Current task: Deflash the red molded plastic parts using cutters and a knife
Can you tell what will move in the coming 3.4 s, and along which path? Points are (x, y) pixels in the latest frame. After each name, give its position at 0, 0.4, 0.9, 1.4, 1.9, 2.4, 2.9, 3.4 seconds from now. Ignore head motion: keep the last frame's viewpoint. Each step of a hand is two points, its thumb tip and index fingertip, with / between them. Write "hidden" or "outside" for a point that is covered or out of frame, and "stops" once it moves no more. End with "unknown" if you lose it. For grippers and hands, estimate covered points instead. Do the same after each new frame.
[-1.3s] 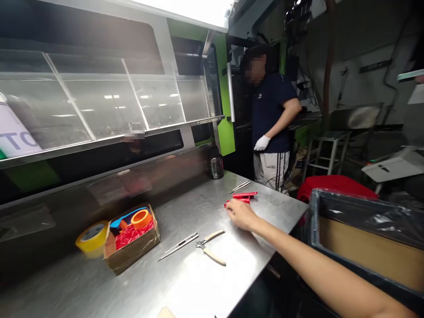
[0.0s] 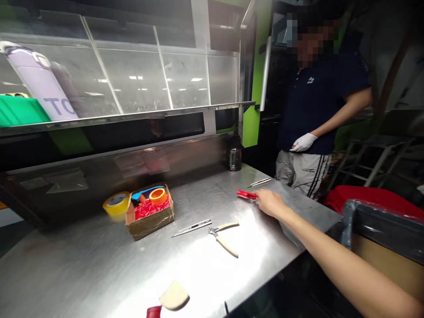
red molded plastic part: (248, 195) (189, 218) (187, 223) stops
beige-handled cutters: (223, 236) (223, 236) (220, 239) (181, 288) outside outside outside outside
right hand: (251, 201)/(253, 197) (198, 217)/(198, 211) (223, 251)/(225, 234) (192, 297)/(187, 286) outside outside outside outside

